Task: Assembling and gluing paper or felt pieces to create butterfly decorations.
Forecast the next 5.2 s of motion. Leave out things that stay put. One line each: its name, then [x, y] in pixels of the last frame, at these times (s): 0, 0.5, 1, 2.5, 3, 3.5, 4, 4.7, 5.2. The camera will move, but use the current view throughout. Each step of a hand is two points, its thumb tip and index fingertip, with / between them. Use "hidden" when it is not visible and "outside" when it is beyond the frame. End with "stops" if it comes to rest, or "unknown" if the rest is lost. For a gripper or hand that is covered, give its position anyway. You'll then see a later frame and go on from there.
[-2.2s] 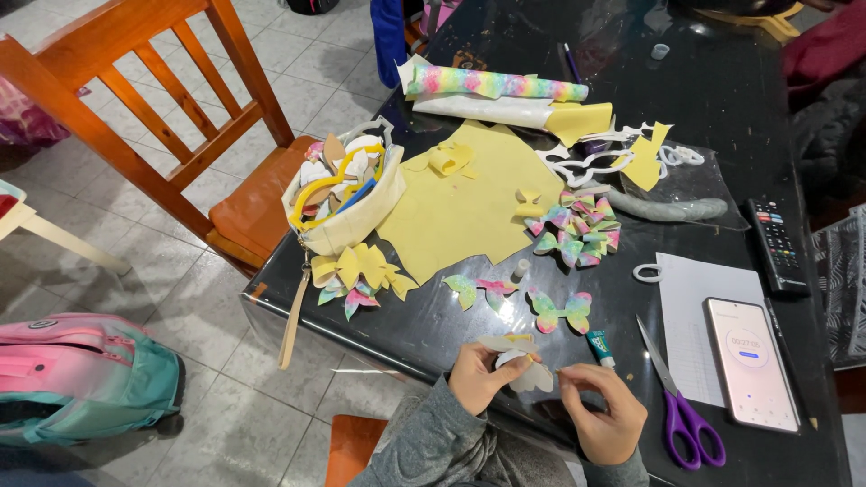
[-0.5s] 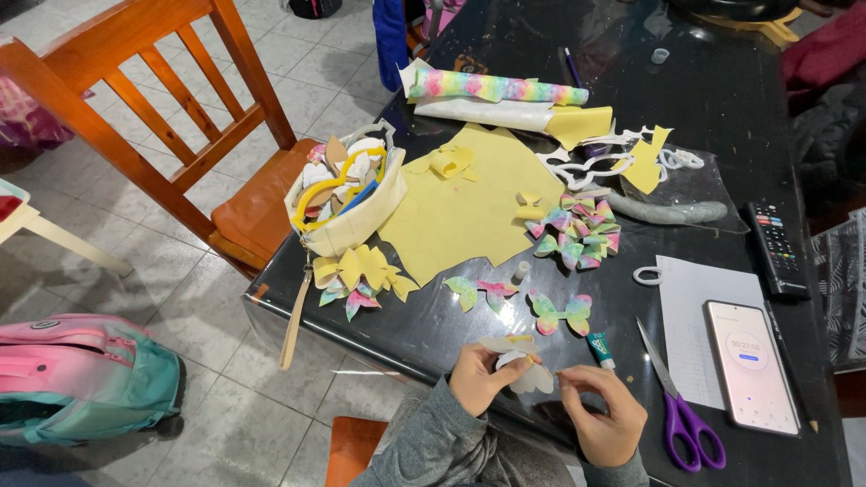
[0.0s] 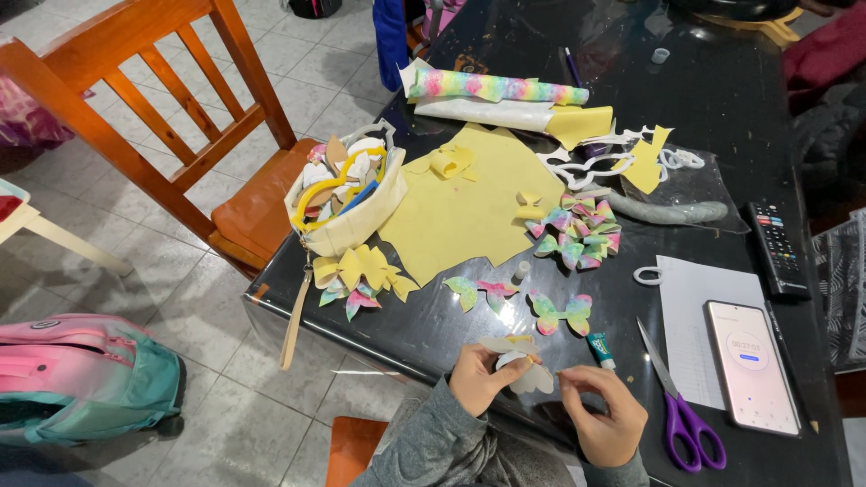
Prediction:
rainbow and yellow layered bow: [521, 363] [521, 363] [521, 362] [521, 362] [520, 359] [525, 335] stops
thin wooden toothpick: [551, 371] [550, 371] [551, 370] [551, 370] [556, 371] [558, 348] [550, 333] stops
left hand: [529, 359]/[537, 362] [529, 360]/[537, 363] [530, 358]/[537, 361] [531, 359]/[538, 363] [531, 356]/[538, 361] [538, 338]/[545, 334] [546, 335]/[543, 316] [546, 340]/[542, 328] [547, 342]/[541, 326]
right hand: [565, 377]/[566, 371] [565, 377]/[566, 370] [565, 377]/[564, 371] [565, 377]/[564, 370] [568, 374]/[567, 371] [576, 356]/[578, 351] [553, 339]/[594, 330] [556, 337]/[583, 339] [558, 338]/[581, 346]

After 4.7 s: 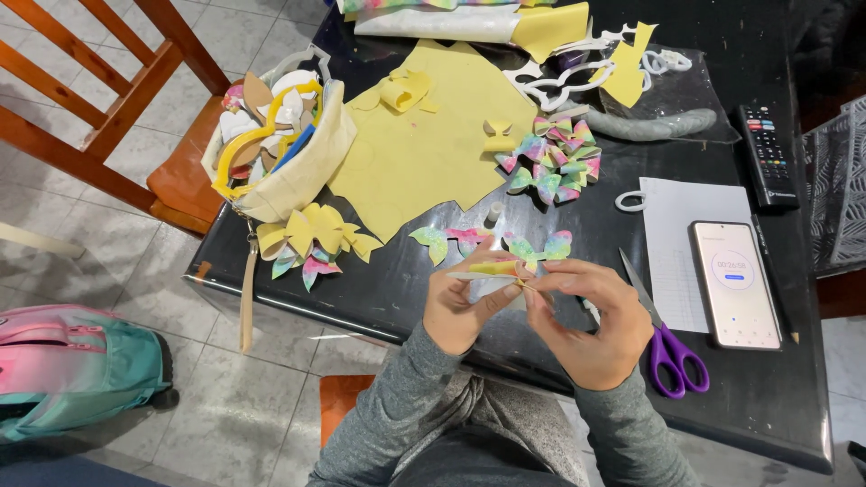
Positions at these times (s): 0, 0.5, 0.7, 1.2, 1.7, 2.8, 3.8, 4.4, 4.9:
right hand: [531, 283]/[558, 284] [532, 285]/[557, 292] [534, 285]/[556, 293] [534, 285]/[555, 295] [531, 283]/[549, 295] [532, 294]/[556, 304] stops

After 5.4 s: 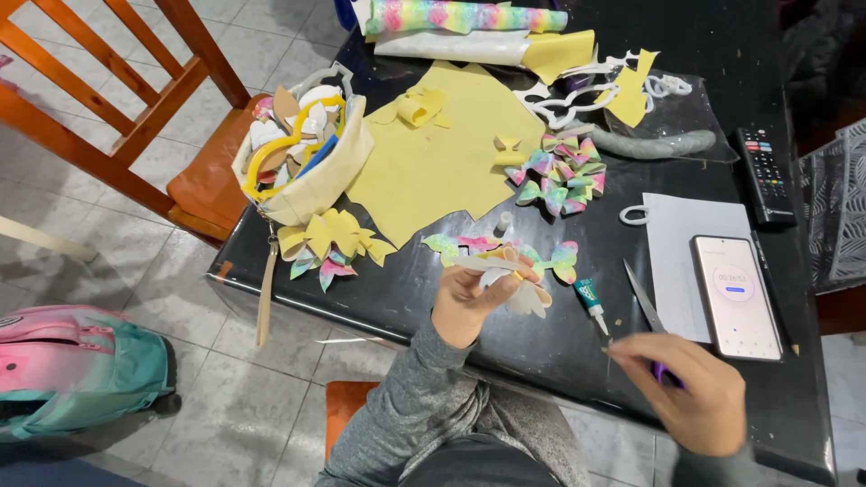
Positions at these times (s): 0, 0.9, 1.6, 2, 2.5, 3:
rainbow and yellow layered bow: [514, 279] [519, 286] [533, 286] [533, 283] [535, 285] [566, 295]
left hand: [518, 279]/[534, 279] [525, 292]/[527, 286] [490, 291]/[493, 259] [507, 293]/[499, 258] [516, 296]/[507, 259] [532, 299]/[517, 238]
right hand: [619, 358]/[616, 350] [519, 317]/[545, 270] [560, 276]/[557, 281] [606, 275]/[599, 229] [540, 309]/[582, 239] [580, 302]/[575, 289]

